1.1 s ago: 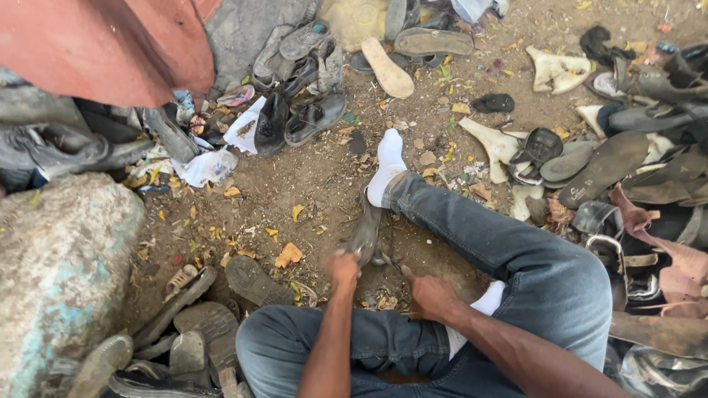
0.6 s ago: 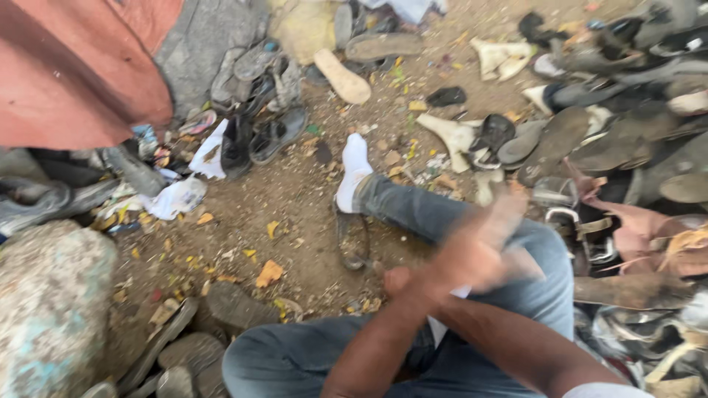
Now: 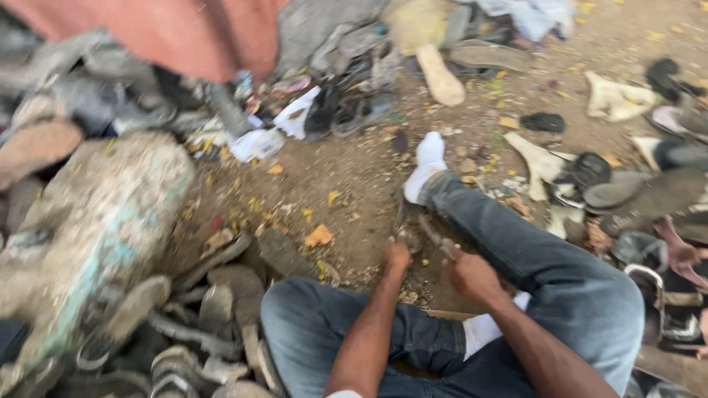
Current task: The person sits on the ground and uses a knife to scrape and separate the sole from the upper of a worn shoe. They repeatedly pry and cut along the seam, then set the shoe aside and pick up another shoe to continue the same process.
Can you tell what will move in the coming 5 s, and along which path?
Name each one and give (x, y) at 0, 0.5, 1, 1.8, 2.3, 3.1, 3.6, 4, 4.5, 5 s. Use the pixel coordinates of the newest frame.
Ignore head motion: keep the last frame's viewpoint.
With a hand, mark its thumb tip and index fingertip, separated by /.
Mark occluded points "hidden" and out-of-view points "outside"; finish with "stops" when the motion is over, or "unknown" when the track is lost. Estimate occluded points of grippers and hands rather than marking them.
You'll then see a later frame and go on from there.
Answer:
knife with blue and silver handle: (436, 238) (431, 245) (428, 244) (461, 191) (456, 98) (421, 171) (427, 179) (424, 224) (409, 213) (456, 245)
dark worn shoe sole: (403, 223) (108, 211) outside hidden hidden hidden hidden hidden hidden hidden
cream ribbed shoe sole: (439, 76) (439, 76) (439, 76) (439, 76) (439, 76) (403, 219) (399, 215) (384, 263) (374, 217) (307, 218)
tan and green insole: (439, 74) (439, 74) (439, 74) (439, 74) (439, 74) (405, 217) (401, 212) (404, 281) (390, 257) (433, 289)
left hand: (403, 224)/(400, 242) (133, 242)/(155, 236) (243, 181)/(247, 175) (371, 226)/(357, 219) (379, 247)/(371, 243) (402, 234)/(386, 209) (406, 226)/(391, 200) (419, 260)/(404, 234) (359, 206)/(362, 205) (275, 213)/(285, 210)
right hand: (447, 265)/(448, 250) (442, 264)/(437, 240) (441, 263)/(427, 240) (484, 214)/(482, 194) (448, 113)/(467, 107) (411, 207)/(416, 202) (405, 211)/(418, 213) (406, 234)/(419, 239) (390, 242)/(395, 241) (455, 295)/(458, 280)

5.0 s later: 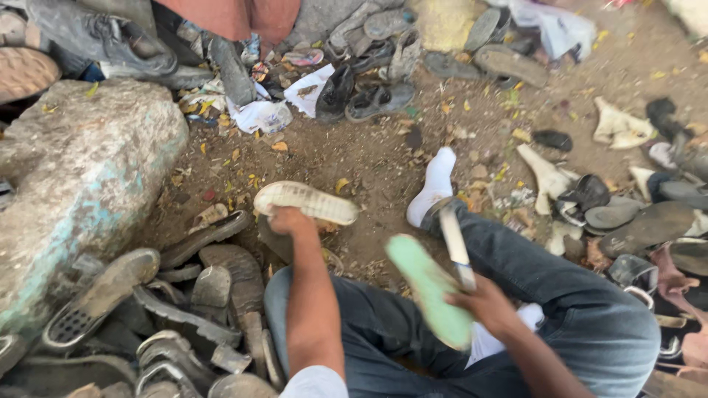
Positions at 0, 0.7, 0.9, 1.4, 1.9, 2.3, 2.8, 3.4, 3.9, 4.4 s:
knife with blue and silver handle: (457, 250) (453, 252) (440, 210) (352, 223) (451, 185) (444, 182) (445, 181) (445, 168) (467, 186) (415, 228)
cream ribbed shoe sole: (306, 203) (394, 237) (375, 219) hidden hidden hidden hidden hidden (186, 365) (186, 365)
tan and green insole: (429, 291) hidden hidden hidden hidden hidden hidden (694, 237) stops
black leather shoe: (335, 94) (335, 94) (335, 94) (335, 94) (335, 94) (340, 112) (361, 181) stops
dusty dark grey shoe: (379, 102) (379, 102) (379, 102) (379, 102) (379, 102) (379, 102) (393, 108) (388, 218) (390, 222) (394, 210)
left hand: (274, 194)/(283, 192) (362, 203)/(369, 202) (325, 193)/(336, 189) (357, 194)/(356, 194) (337, 132)/(331, 112) (337, 159)/(338, 144) (386, 140)/(379, 133) (381, 263)/(373, 240) (395, 237)/(393, 235) (389, 227)/(388, 218)
right hand: (453, 299)/(454, 284) (419, 257)/(436, 264) (404, 232)/(418, 238) (337, 241)/(328, 237) (440, 202)/(448, 217) (435, 199)/(442, 215) (434, 198)/(443, 214) (432, 185)/(441, 199) (448, 206)/(451, 217) (418, 242)/(423, 244)

